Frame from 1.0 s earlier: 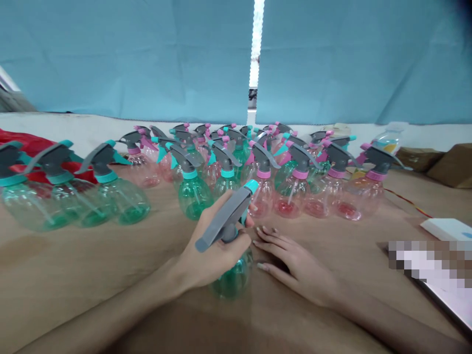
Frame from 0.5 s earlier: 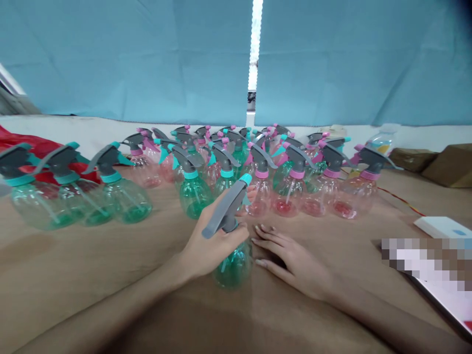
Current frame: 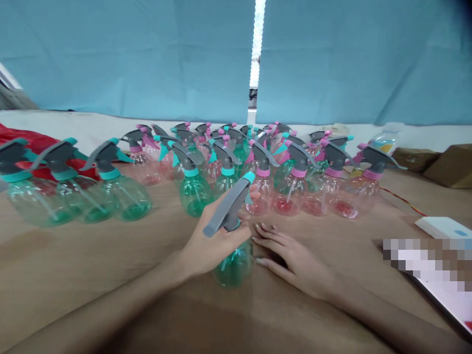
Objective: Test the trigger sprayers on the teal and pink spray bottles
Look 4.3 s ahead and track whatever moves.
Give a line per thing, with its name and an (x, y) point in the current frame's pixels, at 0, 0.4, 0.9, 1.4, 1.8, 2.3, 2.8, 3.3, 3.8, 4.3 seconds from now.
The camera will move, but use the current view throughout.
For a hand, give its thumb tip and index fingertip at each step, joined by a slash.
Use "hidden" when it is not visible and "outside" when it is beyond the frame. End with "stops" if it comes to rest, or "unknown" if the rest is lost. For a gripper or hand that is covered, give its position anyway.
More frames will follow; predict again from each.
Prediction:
left hand: (247, 226)/(259, 194) (248, 224)/(258, 193) (250, 223)/(258, 193) (245, 221)/(255, 200) (242, 226)/(247, 216) (239, 221)/(248, 202) (244, 222)/(254, 188) (244, 221)/(252, 191) (243, 223)/(252, 194) (240, 224)/(250, 211)

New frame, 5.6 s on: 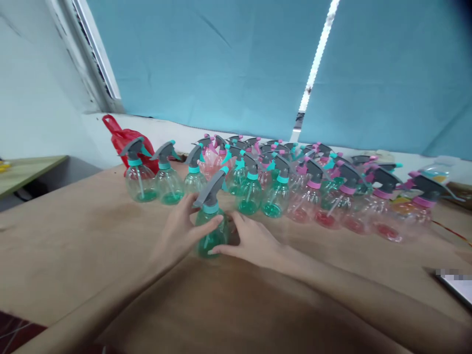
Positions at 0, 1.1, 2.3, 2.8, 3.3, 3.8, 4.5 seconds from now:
teal spray bottle with grey trigger head: (211, 218) (221, 188) (222, 181) stops
green spray bottle with grey trigger head: (251, 185) (251, 187) (255, 199) (262, 242) (282, 250) (290, 236) (290, 235)
left hand: (219, 214)/(212, 199) (226, 185)/(221, 170) (220, 194)/(215, 181) (291, 230)/(277, 197) (309, 226)/(308, 219) (315, 218)/(322, 208) (314, 215)/(320, 215)
right hand: (211, 253)/(222, 220) (254, 168)/(257, 171) (251, 194)/(256, 191) (261, 267)/(264, 229) (300, 286)/(291, 238) (317, 269)/(305, 240) (317, 268)/(305, 240)

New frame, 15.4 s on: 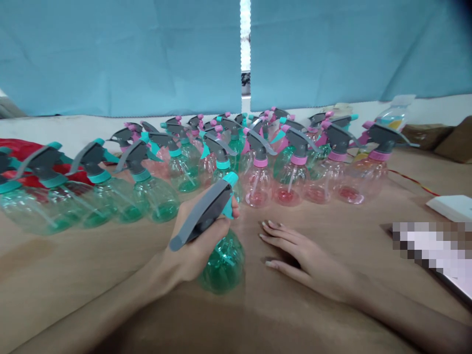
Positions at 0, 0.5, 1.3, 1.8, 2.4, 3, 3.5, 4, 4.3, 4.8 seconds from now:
green spray bottle with grey trigger head: (218, 238) (221, 238) (183, 249) (177, 207) (186, 189) (186, 183) stops
teal spray bottle with grey trigger head: (223, 171) (223, 171) (223, 171) (223, 171) (223, 171) (223, 171) (222, 176) (225, 193) (230, 227) (256, 243)
left hand: (230, 217)/(237, 215) (232, 214)/(233, 216) (206, 220)/(203, 201) (154, 250)/(161, 236) (161, 252)/(169, 249) (160, 253)/(168, 252) (161, 251)/(168, 248) (172, 255)/(177, 250) (226, 269)/(208, 225) (249, 274)/(248, 227)
right hand: (272, 267)/(260, 237) (270, 268)/(259, 237) (177, 286)/(197, 237) (171, 225)/(193, 199) (180, 205)/(200, 182) (195, 192)/(202, 175) (208, 148)/(219, 142) (210, 156)/(221, 162) (202, 180)/(227, 174) (272, 308)/(254, 228)

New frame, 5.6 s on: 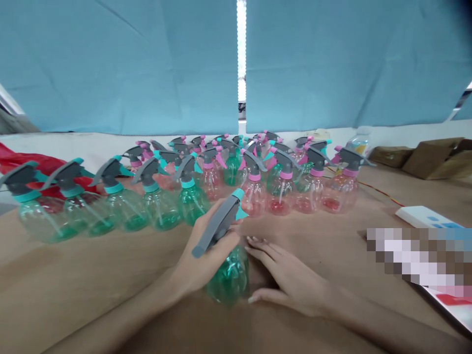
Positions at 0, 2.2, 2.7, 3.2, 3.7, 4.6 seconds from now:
teal spray bottle with grey trigger head: (225, 253) (230, 241) (230, 240) (230, 240) (227, 243) (229, 237)
left hand: (238, 230)/(239, 225) (240, 222)/(245, 211) (244, 224)/(250, 208) (244, 224)/(248, 211) (238, 221)/(245, 220) (241, 218)/(240, 214)
right hand: (252, 306)/(246, 248) (263, 285)/(254, 250) unknown

